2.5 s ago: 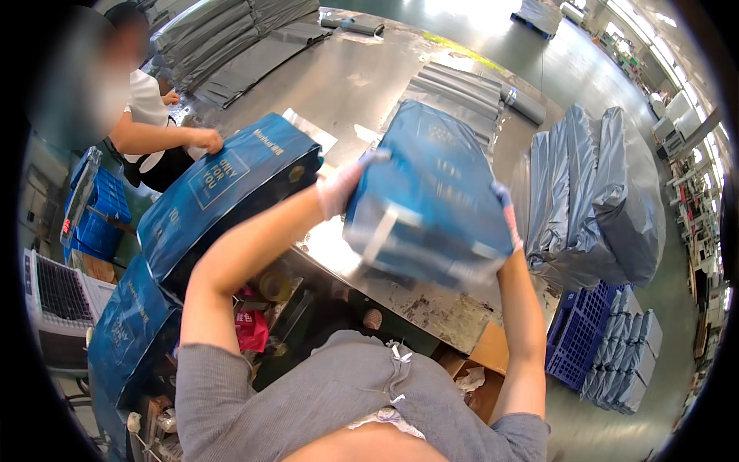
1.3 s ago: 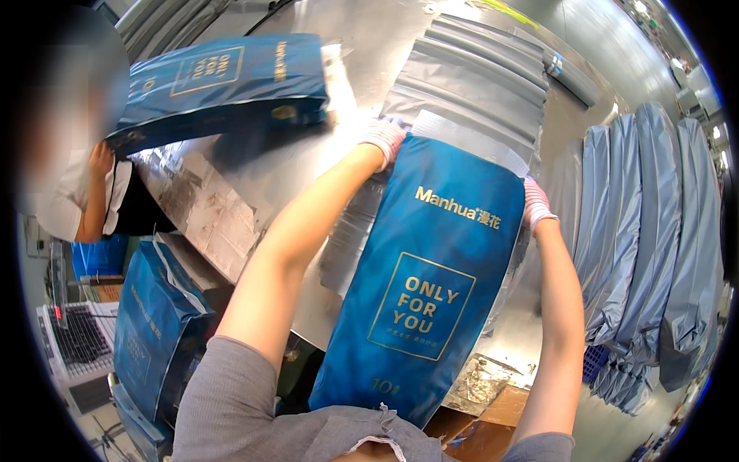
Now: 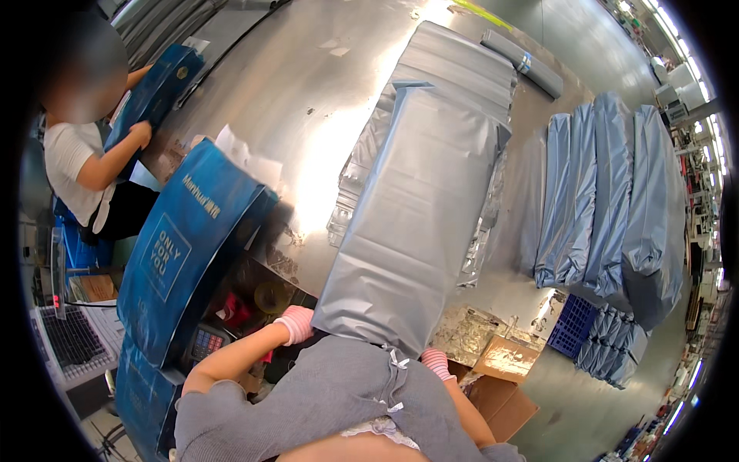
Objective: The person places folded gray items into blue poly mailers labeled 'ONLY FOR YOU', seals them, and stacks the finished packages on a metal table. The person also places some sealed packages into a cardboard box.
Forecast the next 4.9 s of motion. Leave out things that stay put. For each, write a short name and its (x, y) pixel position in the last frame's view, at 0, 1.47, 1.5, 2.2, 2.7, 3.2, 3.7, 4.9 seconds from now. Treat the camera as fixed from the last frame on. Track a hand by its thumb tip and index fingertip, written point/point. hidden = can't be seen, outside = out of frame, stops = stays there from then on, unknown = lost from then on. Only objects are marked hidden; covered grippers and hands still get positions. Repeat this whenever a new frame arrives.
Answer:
gray poly mailer: (413, 219) (400, 234) (396, 237) (422, 210) (422, 178) (427, 162) (557, 253) (675, 255)
left hand: (316, 324)/(321, 320) (322, 304)/(330, 296) (319, 305)/(328, 297) (366, 307)/(378, 261) (350, 214)/(354, 212) (354, 201)/(358, 200) (389, 236)/(422, 219) (662, 242)/(664, 201)
right hand: (415, 361)/(416, 358) (413, 358)/(420, 354) (429, 367)/(436, 365) (470, 303)/(460, 303) (477, 266)/(477, 256) (460, 215)/(467, 226) (575, 305)/(568, 316) (645, 318)/(641, 312)

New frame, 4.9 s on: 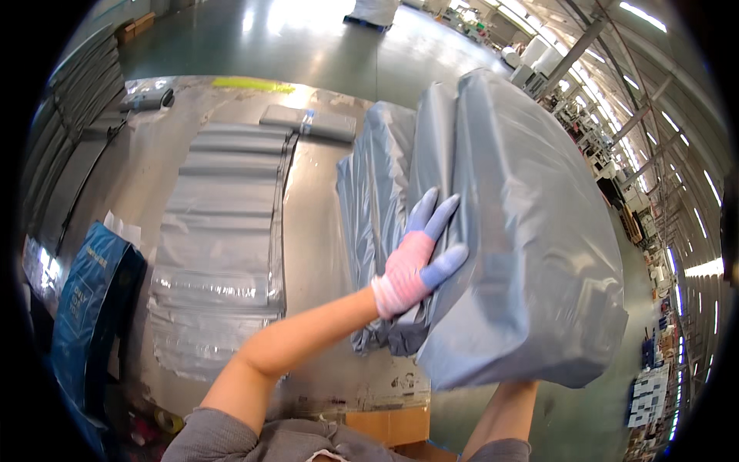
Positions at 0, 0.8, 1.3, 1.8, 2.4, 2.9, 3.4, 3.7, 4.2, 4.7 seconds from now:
gray poly mailer: (531, 237) (464, 242) (433, 196) (411, 134) (470, 98) stops
blue Manhua tissue pack: (95, 312) (95, 312) (95, 312) (95, 312) (95, 312) (106, 320) (124, 301) (122, 265) (131, 283) (200, 329)
left hand: (461, 259)/(448, 199) (463, 385)/(470, 338) (367, 246)/(357, 209) (354, 172)/(348, 145) (156, 295)/(148, 288) (61, 335)/(60, 343) (71, 299)/(86, 304) (68, 285)/(90, 278) (64, 291)/(88, 286) (180, 382)/(177, 356)
right hand: (535, 320)/(527, 314) (423, 324)/(413, 317) (385, 281)/(375, 272) (376, 225)/(367, 221) (335, 279)/(326, 287) (163, 349)/(165, 359) (116, 307)/(123, 312) (113, 238)/(117, 255) (141, 244)/(138, 254) (276, 390)/(270, 358)

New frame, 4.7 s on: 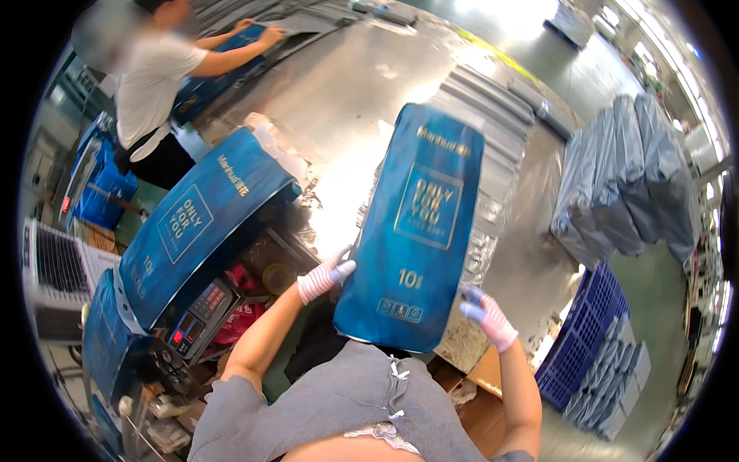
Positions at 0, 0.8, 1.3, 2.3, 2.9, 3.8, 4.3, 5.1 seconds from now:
blue Manhua tissue pack: (413, 225) (435, 236) (435, 236) hidden hidden hidden hidden hidden
gray poly mailer: (494, 144) (467, 127) (464, 137) (442, 193) (418, 213) (415, 229) (425, 223) (440, 179)
left hand: (359, 262)/(357, 239) (409, 176)/(412, 159) (397, 172)/(397, 166) (385, 306)/(383, 303) (334, 287)/(338, 293) (309, 248)/(316, 236) (421, 250)/(451, 235) (355, 211)/(364, 213)
right hand: (459, 312)/(461, 283) (499, 187)/(499, 185) (497, 215)/(499, 210) (403, 299)/(406, 277) (445, 309)/(442, 304) (453, 450)/(456, 444) (455, 318)/(451, 320) (489, 270)/(485, 262)

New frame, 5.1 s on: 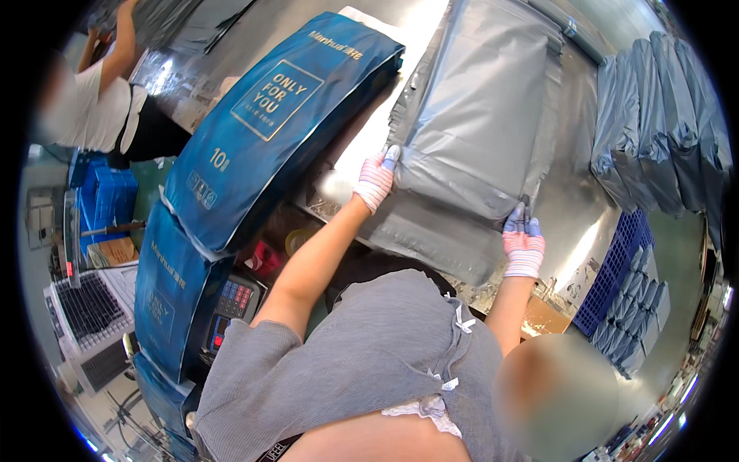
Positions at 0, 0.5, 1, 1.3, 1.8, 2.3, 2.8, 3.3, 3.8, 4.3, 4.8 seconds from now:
gray poly mailer: (479, 110) (476, 95) (505, 142) (561, 240) (550, 265) (565, 251) (567, 244) (590, 245) stops
blue Manhua tissue pack: (271, 127) (271, 127) (271, 127) (271, 127) (271, 127) (271, 127) (271, 127) (271, 127) (271, 127) (271, 127) (287, 111)
gray poly mailer: hidden hidden (574, 165) (574, 165) (574, 165) (574, 165) (574, 165) (510, 138) (474, 103) (491, 81) (490, 102)
left hand: (384, 150)/(394, 152) (377, 140)/(381, 128) (419, 133)/(445, 143) (492, 209)/(502, 218) (509, 281)/(502, 257) (535, 275)/(525, 265) (544, 277)/(535, 268) (468, 230)/(465, 204) (454, 205)/(452, 182) (492, 89)/(487, 69) (213, 123)/(213, 130)
right hand: (533, 214)/(529, 204) (500, 157)/(507, 171) (544, 176)/(539, 204) (588, 299)/(571, 309) (537, 327)/(529, 332) (539, 322)/(536, 340) (547, 320)/(548, 336) (543, 168)/(543, 159) (513, 57)/(525, 42) outside (336, 165)/(328, 166)

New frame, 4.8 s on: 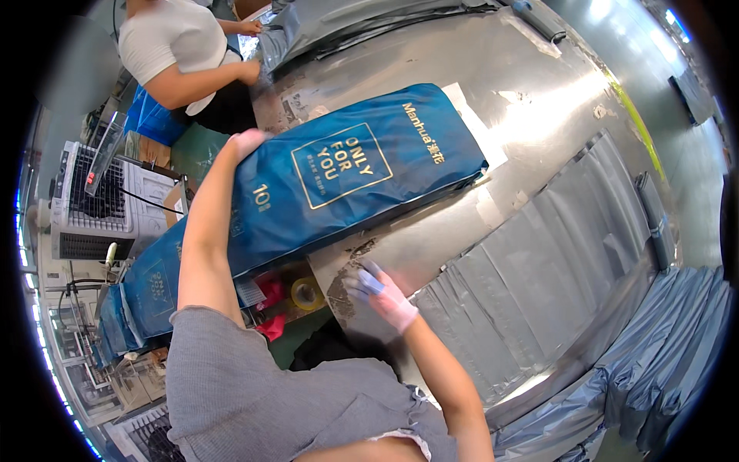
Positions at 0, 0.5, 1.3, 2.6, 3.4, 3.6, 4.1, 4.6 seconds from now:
blue Manhua tissue pack: (352, 173) (384, 248) (480, 421) (443, 369) (443, 369) hidden hidden hidden
gray poly mailer: (531, 277) (531, 277) (531, 277) (566, 241) (518, 290) (467, 322) (505, 322) (481, 346)
left hand: (276, 143)/(273, 149) (317, 242)/(348, 234) (493, 418)/(494, 402) (494, 254)/(505, 244) (395, 326)/(398, 318) (318, 361)/(323, 354) (387, 379)/(393, 372) (356, 363)/(360, 367)
right hand: (362, 275)/(358, 260) (429, 287)/(446, 244) (564, 433)/(559, 414) (565, 323)/(567, 318) (466, 392)/(468, 388) (386, 427)/(388, 425) (436, 392)/(436, 391) (410, 403)/(413, 397)

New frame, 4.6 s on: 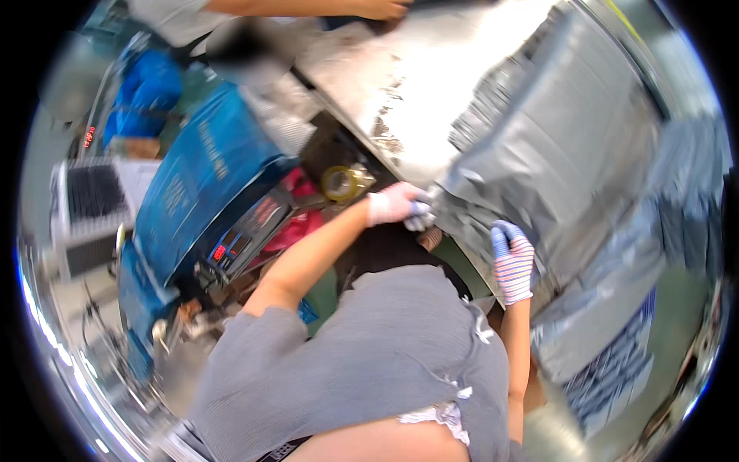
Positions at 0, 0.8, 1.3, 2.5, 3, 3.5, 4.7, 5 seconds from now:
gray poly mailer: (548, 150) (554, 144) (546, 154) hidden hidden hidden hidden (541, 109)
blue Manhua tissue pack: (208, 185) (208, 185) (208, 185) (300, 47) (304, 2) stops
blue Manhua tissue pack: (139, 300) (139, 300) (139, 300) (139, 300) (208, 188) (172, 225) (171, 229) (195, 184)
left hand: (428, 212)/(433, 217) (470, 195)/(478, 193) (452, 191)/(459, 182) (325, 77)/(305, 63) (159, 239)/(151, 250) (159, 263)/(165, 263) (157, 240)/(166, 235) (170, 259)/(173, 246)
right hand: (501, 235)/(501, 229) (473, 201)/(479, 202) (490, 233)/(492, 231) (355, 24)/(351, 40) (313, 26)/(316, 40) (232, 80)/(239, 61) (275, 41)/(292, 52) (264, 84)/(277, 94)

